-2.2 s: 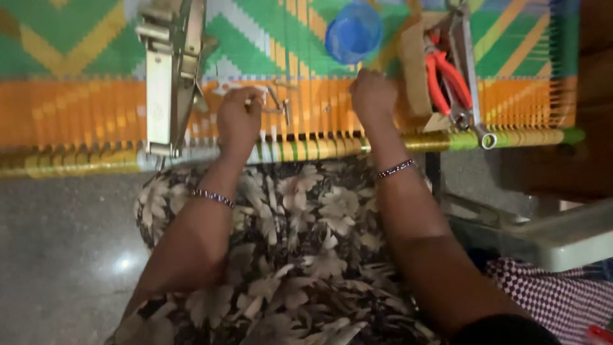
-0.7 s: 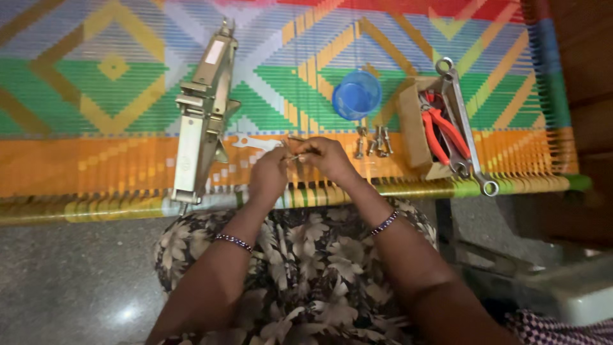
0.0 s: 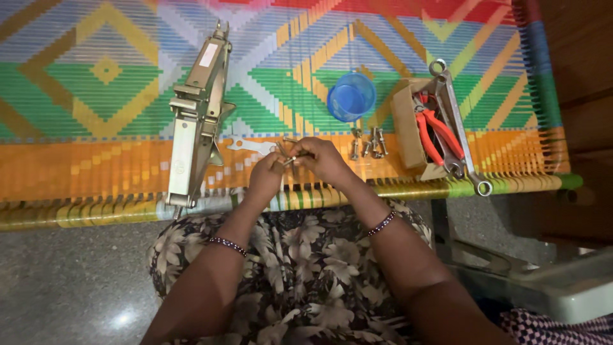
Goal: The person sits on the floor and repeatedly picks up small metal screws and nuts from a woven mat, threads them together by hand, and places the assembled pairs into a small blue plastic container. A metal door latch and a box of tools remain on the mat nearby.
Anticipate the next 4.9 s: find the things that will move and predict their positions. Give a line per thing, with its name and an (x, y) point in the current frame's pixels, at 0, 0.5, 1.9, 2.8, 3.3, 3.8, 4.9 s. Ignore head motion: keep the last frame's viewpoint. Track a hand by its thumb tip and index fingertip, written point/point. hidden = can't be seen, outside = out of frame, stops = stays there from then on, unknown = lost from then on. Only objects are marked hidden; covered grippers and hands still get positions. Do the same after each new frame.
left hand: (280, 161)/(283, 162) (280, 161)/(286, 166) (286, 161)/(292, 170) (288, 159)/(293, 169) (291, 159)/(293, 151) (286, 155)/(285, 155) (283, 154)/(282, 154)
right hand: (298, 160)/(295, 154) (298, 161)/(295, 155) (299, 161)/(297, 158) (298, 162)/(294, 156) (305, 156)/(297, 143) (310, 157)/(298, 157) (306, 163)/(296, 155)

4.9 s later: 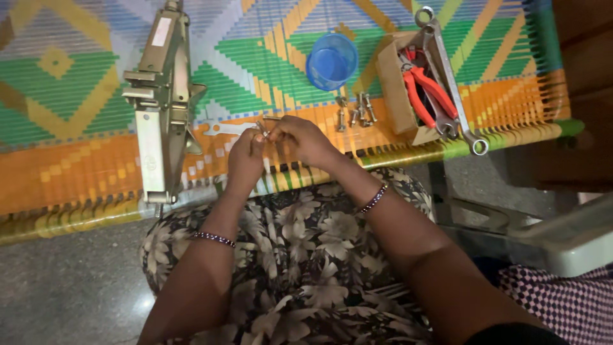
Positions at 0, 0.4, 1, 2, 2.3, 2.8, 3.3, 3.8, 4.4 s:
silver bolt: (267, 135) (263, 135) (263, 143) (270, 137) (287, 126) (310, 123) (334, 121) stops
silver bolt: hidden hidden hidden hidden (275, 143) (275, 143) hidden hidden (317, 133)
left hand: (260, 136)/(260, 136) (259, 136)/(259, 135) (262, 143)/(261, 138) (267, 141)/(269, 139) (259, 141)/(257, 129) (244, 133)/(240, 124) (231, 131)/(230, 123) (229, 133)/(232, 125) (250, 136)/(248, 129)
right hand: (286, 144)/(273, 136) (286, 140)/(271, 136) (287, 139)/(268, 138) (271, 143)/(267, 134) (294, 123)/(291, 115) (342, 115)/(348, 102) (274, 142)/(271, 134) (287, 132)/(286, 125) (277, 136)/(275, 133)

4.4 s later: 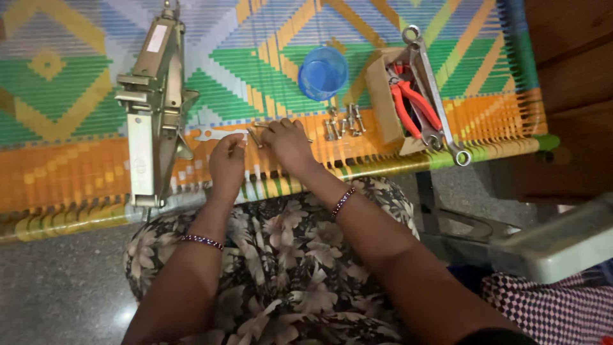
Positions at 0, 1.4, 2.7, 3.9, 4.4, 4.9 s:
silver bolt: (308, 141) (307, 139) (254, 151) (223, 147) (227, 142) (248, 149)
silver bolt: (255, 138) (255, 138) (255, 138) hidden (269, 131) (260, 138)
silver bolt: (262, 125) hidden (271, 148) hidden hidden hidden
left hand: (242, 143)/(240, 136) (247, 146)/(243, 136) (252, 147)/(259, 146) (243, 143)/(235, 145) (242, 141)/(239, 142) (262, 154)/(252, 155)
right hand: (270, 144)/(267, 141) (259, 143)/(254, 122) (271, 135)/(268, 130) (259, 147)/(258, 140) (277, 131)/(271, 127) (252, 144)/(253, 140)

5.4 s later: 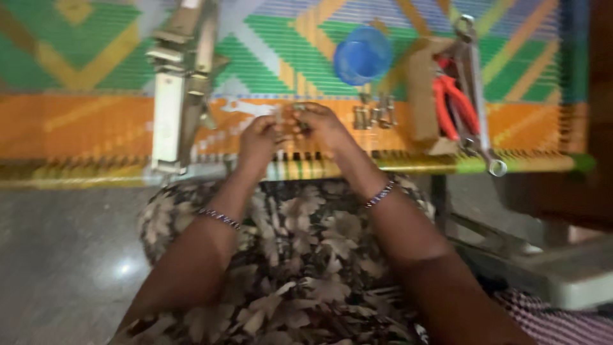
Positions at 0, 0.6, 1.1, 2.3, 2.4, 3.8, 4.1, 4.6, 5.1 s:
small blue plastic container: (362, 57) (362, 57) (362, 57) (362, 57) (362, 57) (371, 55) (357, 76) stops
silver bolt: (300, 120) (304, 113) (305, 119) (311, 133) stops
left hand: (278, 127)/(280, 122) (290, 130)/(286, 128) (282, 130)/(282, 125) (292, 128)/(291, 123) (292, 128)/(292, 121) (286, 129)/(284, 117) stops
right hand: (295, 113)/(289, 112) (296, 118)/(295, 120) (296, 127)/(303, 119) (298, 129)/(298, 124) (300, 124)/(299, 121) (354, 86)/(364, 62) (355, 99)/(352, 92) (364, 77)/(361, 65) (326, 107)/(325, 103)

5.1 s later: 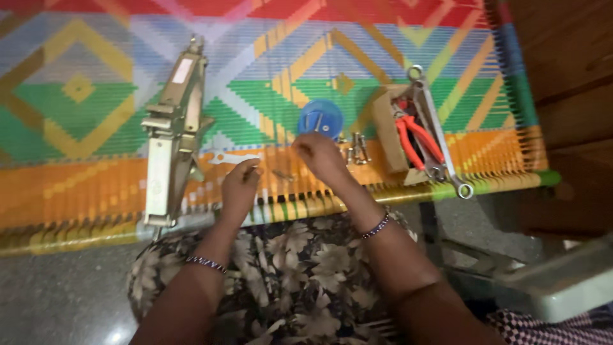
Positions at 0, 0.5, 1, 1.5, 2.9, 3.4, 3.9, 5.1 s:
silver bolt: (334, 157) (334, 157) (334, 157) (334, 157) (334, 157) hidden hidden (279, 164)
left hand: (260, 171)/(256, 162) (260, 173)/(258, 162) (262, 174)/(261, 163) (262, 173)/(261, 163) outside/(333, 338) (242, 182)/(260, 155) (274, 164)/(277, 156) (267, 157)/(265, 153)
right hand: (297, 149)/(295, 145) (291, 163)/(295, 160) (284, 164)/(288, 158) (333, 114)/(335, 110) (302, 180)/(299, 169) (327, 152)/(326, 148) (336, 155)/(342, 154) (284, 170)/(285, 166)

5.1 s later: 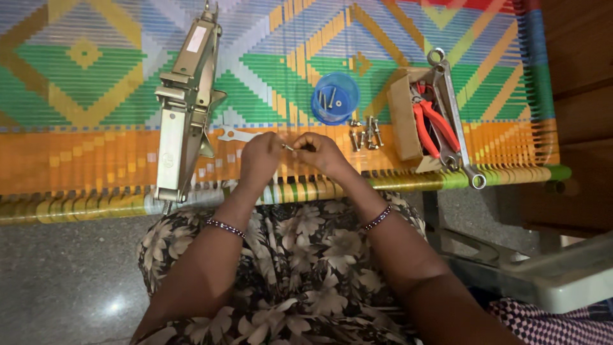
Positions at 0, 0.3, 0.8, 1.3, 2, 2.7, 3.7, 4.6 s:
silver bolt: (289, 148) (290, 144) (289, 142) (287, 142) (290, 142) (332, 109) stops
left hand: (278, 139)/(276, 135) (291, 147)/(294, 137) (283, 144)/(287, 134) (285, 148)/(287, 137) (285, 138)/(285, 130) (282, 141)/(280, 132) (302, 157)/(296, 148) (285, 146)/(289, 143)
right hand: (294, 154)/(296, 149) (296, 149)/(296, 147) (296, 147)/(295, 146) (295, 145)/(292, 147) (296, 144)/(294, 143) (352, 96)/(354, 90) (304, 143)/(304, 145) (303, 127)/(293, 131)

